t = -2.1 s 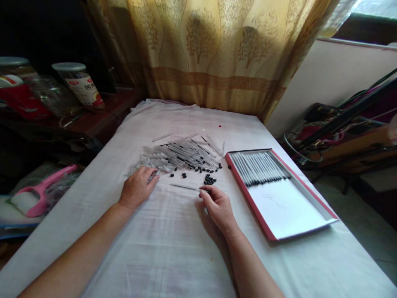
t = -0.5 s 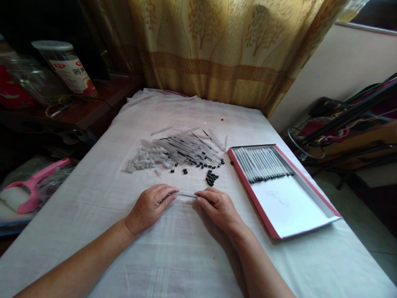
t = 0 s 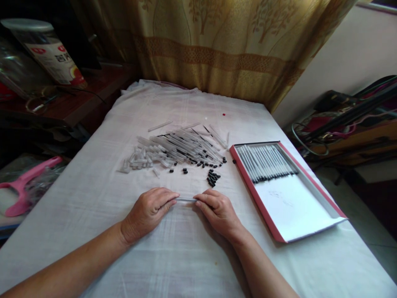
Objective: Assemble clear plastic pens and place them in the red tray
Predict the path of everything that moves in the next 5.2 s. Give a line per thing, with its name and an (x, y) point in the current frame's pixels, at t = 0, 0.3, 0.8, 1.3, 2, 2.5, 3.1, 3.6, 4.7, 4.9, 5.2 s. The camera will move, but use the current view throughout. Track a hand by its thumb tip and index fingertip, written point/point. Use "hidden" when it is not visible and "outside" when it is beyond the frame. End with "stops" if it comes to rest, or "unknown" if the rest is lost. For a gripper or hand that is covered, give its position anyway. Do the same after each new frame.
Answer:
clear plastic pen: (187, 199) (187, 196) (263, 152) (261, 158) hidden hidden hidden hidden hidden hidden hidden
clear plastic pen barrel: hidden hidden hidden hidden hidden hidden (183, 193) (183, 185) (181, 182) (180, 185) (181, 186)
black ink refill: hidden hidden hidden hidden hidden hidden hidden hidden (218, 173) (206, 179) (193, 184)
left hand: (175, 200)/(182, 197) (176, 197)/(180, 194) (172, 193)/(177, 186) (174, 193)/(178, 188) (172, 192)/(178, 189) (173, 193)/(179, 189) (175, 199)/(179, 190) (172, 193)/(176, 186) (169, 191)/(175, 183) (170, 193)/(174, 185) (171, 192)/(173, 187)
right hand: (196, 201)/(191, 201) (196, 199)/(191, 199) (268, 161)/(266, 158) (264, 163)/(261, 162) (229, 151)/(225, 150) (217, 157)/(218, 157) (193, 191)/(192, 192) (221, 168)/(218, 168) (242, 168)/(239, 167) (228, 171)/(224, 169) (204, 183)/(198, 178)

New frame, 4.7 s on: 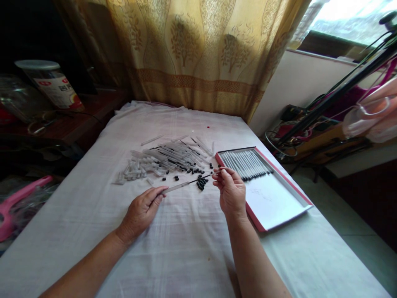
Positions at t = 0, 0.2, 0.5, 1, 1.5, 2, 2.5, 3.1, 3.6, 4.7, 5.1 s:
clear plastic pen barrel: (173, 188) (172, 191) (174, 191) (166, 188) (172, 190) (175, 193) stops
black ink refill: (204, 176) (194, 182) (184, 188) hidden hidden hidden hidden hidden hidden hidden hidden
small black end plug: hidden hidden hidden hidden (202, 187) (196, 190) (194, 193) (195, 197) hidden hidden hidden
left hand: (163, 197)/(168, 189) (164, 199)/(167, 192) (164, 197)/(166, 194) (160, 194)/(162, 189) (163, 196)/(166, 192) (164, 198)/(167, 193) (165, 199)/(168, 195) (165, 200)/(168, 196) (164, 200)/(168, 195) (165, 198)/(164, 197) (165, 198)/(163, 196)
right hand: (222, 169)/(221, 169) (212, 173)/(209, 173) (193, 185)/(188, 182) (209, 186)/(207, 184) (204, 189)/(202, 187) (198, 193)/(195, 188) (196, 194)/(193, 192) (195, 192)/(196, 206) (195, 194)/(193, 200) (197, 193)/(194, 193) (197, 193)/(194, 192)

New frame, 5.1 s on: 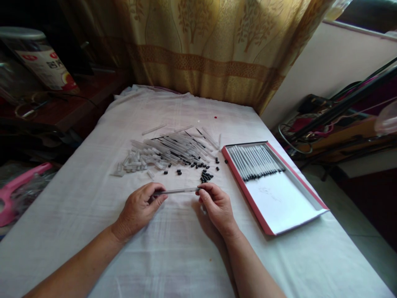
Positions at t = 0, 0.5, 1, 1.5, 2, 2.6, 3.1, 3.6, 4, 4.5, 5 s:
clear plastic pen barrel: (178, 190) (179, 190) (180, 191) (180, 191) (179, 193) (186, 186) (183, 188) (181, 197) (181, 200) (216, 166) (255, 161)
clear pen cap: hidden hidden hidden hidden hidden (146, 168) (161, 185) (169, 195) hidden hidden hidden
left hand: (166, 194)/(164, 191) (167, 196)/(165, 190) (167, 195)/(167, 191) (167, 196)/(167, 196) (168, 197)/(165, 194) (145, 177)/(152, 171) (157, 189)/(162, 184) (167, 199)/(170, 195) (167, 203)/(172, 200) (164, 193)/(166, 179) (165, 194)/(169, 186)
right hand: (200, 191)/(197, 189) (201, 190)/(198, 187) (201, 190)/(199, 186) (200, 191)/(198, 187) (197, 190)/(197, 193) (203, 187)/(201, 186) (202, 189)/(199, 189) (194, 201)/(188, 199) (192, 201)/(187, 202) (228, 174)/(222, 169) (258, 165)/(256, 165)

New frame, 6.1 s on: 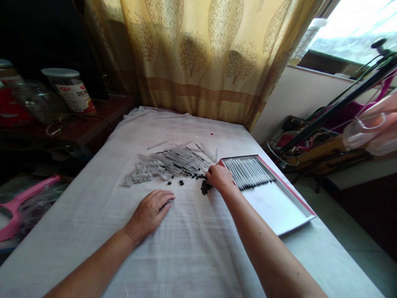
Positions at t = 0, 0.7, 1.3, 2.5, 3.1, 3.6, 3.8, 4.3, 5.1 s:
clear plastic pen barrel: hidden (175, 195) (172, 191) (166, 183) (170, 181) (181, 180) (179, 180) (174, 182) (178, 185)
black ink refill: hidden hidden (200, 157) (209, 168) (202, 169) (192, 173) hidden hidden hidden
left hand: (171, 203)/(175, 199) (166, 200)/(170, 192) (166, 196)/(168, 192) (168, 183)/(172, 178) (167, 184)/(171, 179) (173, 187)/(176, 182) (173, 187)/(175, 183) (172, 187)/(173, 183) (174, 188)/(176, 185)
right hand: (209, 172)/(210, 174) (187, 192)/(185, 191) (204, 161)/(203, 163) (229, 161)/(226, 162) (221, 162)/(219, 164) (202, 170)/(199, 172) (197, 176)/(192, 175) (208, 182)/(202, 182) (217, 178)/(213, 175)

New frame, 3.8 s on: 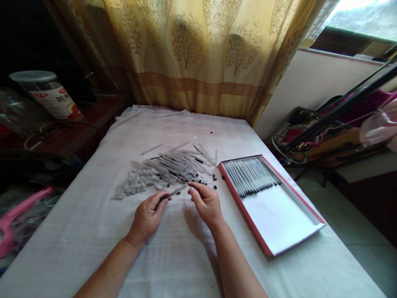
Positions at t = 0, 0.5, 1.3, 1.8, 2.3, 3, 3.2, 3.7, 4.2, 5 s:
clear plastic pen barrel: (173, 192) (169, 193) (174, 196) (177, 197) (179, 197) stops
small black end plug: hidden hidden (215, 182) (194, 193) (193, 195) (194, 200) (194, 199) (194, 199) hidden hidden
left hand: (167, 200)/(170, 194) (166, 199)/(168, 193) (168, 201)/(171, 196) (170, 202)/(174, 197) (171, 203)/(174, 197) (172, 205)/(176, 200) (171, 204)/(176, 198) (171, 204)/(176, 199) (171, 202)/(171, 200) (169, 201)/(169, 193)
right hand: (192, 188)/(188, 185) (206, 191)/(200, 191) (216, 185)/(212, 182) (196, 196)/(193, 191) (196, 197)/(192, 193) (196, 197)/(193, 205) (196, 201)/(193, 196) (195, 200)/(193, 200) (202, 196)/(199, 194) (200, 197)/(198, 195)

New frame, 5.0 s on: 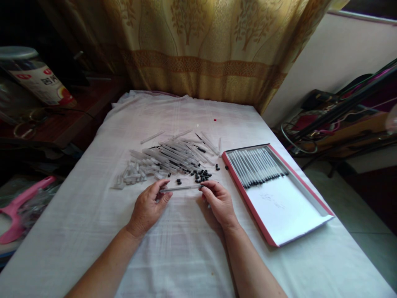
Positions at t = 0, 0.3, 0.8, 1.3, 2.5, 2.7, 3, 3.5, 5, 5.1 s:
clear pen cap: hidden hidden hidden hidden (157, 182) (160, 183) (161, 185) (163, 185) (169, 192) (170, 190)
left hand: (170, 192)/(170, 184) (170, 192)/(170, 187) (170, 192)/(170, 186) (171, 193)/(172, 191) (160, 182)/(158, 177) (161, 183)/(157, 181) (162, 185)/(158, 183) (163, 185)/(159, 184) (172, 191)/(170, 189) (171, 189)/(169, 182)
right hand: (202, 188)/(200, 185) (200, 189)/(199, 186) (202, 188)/(200, 185) (198, 192)/(198, 184) (203, 189)/(198, 188) (202, 190)/(197, 188) (201, 190)/(196, 188) (201, 190)/(196, 188) (191, 196)/(185, 195) (195, 193)/(189, 192)

